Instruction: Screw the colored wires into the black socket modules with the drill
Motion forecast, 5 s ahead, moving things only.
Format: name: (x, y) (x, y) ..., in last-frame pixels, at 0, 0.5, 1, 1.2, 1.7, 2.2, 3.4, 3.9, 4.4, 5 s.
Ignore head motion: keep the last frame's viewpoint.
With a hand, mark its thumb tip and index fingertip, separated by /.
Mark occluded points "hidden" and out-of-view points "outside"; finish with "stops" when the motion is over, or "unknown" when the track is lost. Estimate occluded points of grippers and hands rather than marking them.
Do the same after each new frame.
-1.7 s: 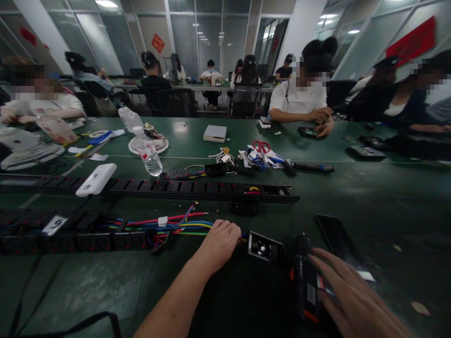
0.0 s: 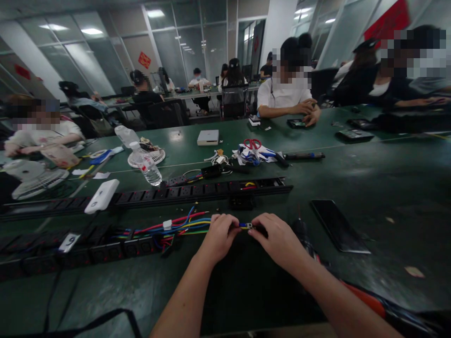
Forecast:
black and orange cordless drill: (314, 259) (314, 259) (314, 259) (314, 259) (314, 259) (314, 259) (314, 259) (314, 259) (314, 259) (366, 273)
black socket module: (261, 230) (258, 237) (265, 247) (269, 241) (261, 236) (270, 236) (254, 239) (263, 237) stops
bunch of colored wires: (201, 225) (199, 225) (218, 229) (218, 229) (217, 228) (215, 228) (209, 227) stops
left hand: (237, 228)/(238, 227) (237, 233)/(239, 228) (212, 230)/(215, 220) (210, 227)/(211, 220) (230, 253)/(233, 243) (233, 232)/(235, 233) (229, 238)/(231, 236) (226, 258)/(231, 242) (225, 250)/(228, 248) (226, 251)/(233, 251)
right hand: (251, 231)/(253, 226) (251, 235)/(249, 236) (251, 243)/(246, 234) unknown

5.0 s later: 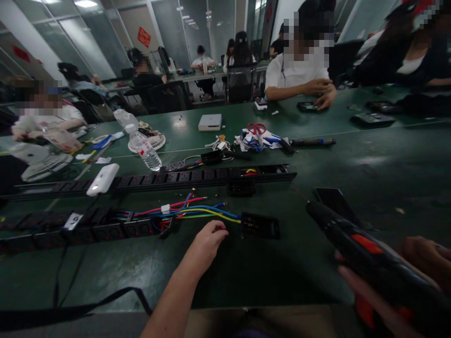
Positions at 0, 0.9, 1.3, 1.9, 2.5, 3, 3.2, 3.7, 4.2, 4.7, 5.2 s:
black and orange cordless drill: (370, 263) (308, 249) (301, 252) (296, 251) (295, 250) (294, 249) (293, 249) (299, 253) (299, 251) (298, 249) (303, 254)
left hand: (222, 235)/(229, 235) (217, 224)/(216, 219) (216, 221)/(216, 221) (215, 223)/(218, 223) (213, 222)/(215, 221) (211, 221)/(213, 220) (211, 222)/(213, 221) (212, 224)/(215, 223) (213, 223)/(215, 222) stops
right hand: (297, 265)/(293, 238) (309, 264)/(279, 273) (306, 268)/(279, 276) (302, 266)/(276, 276) unknown

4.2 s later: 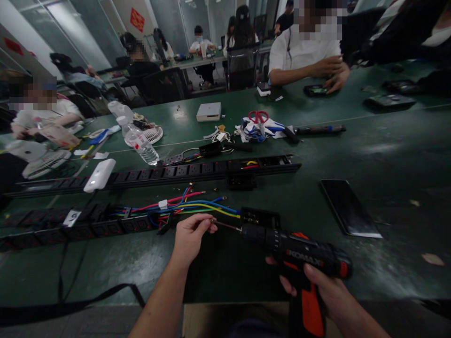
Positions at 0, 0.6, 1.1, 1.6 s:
black and orange cordless drill: (301, 255) (301, 254) (306, 260) (313, 248)
left hand: (210, 219)/(213, 218) (212, 220)/(215, 217) (210, 220)/(213, 214) (182, 207)/(209, 207)
right hand: (304, 262)/(280, 251) (306, 258)/(281, 252) (311, 266)/(280, 260) (327, 254)/(294, 244)

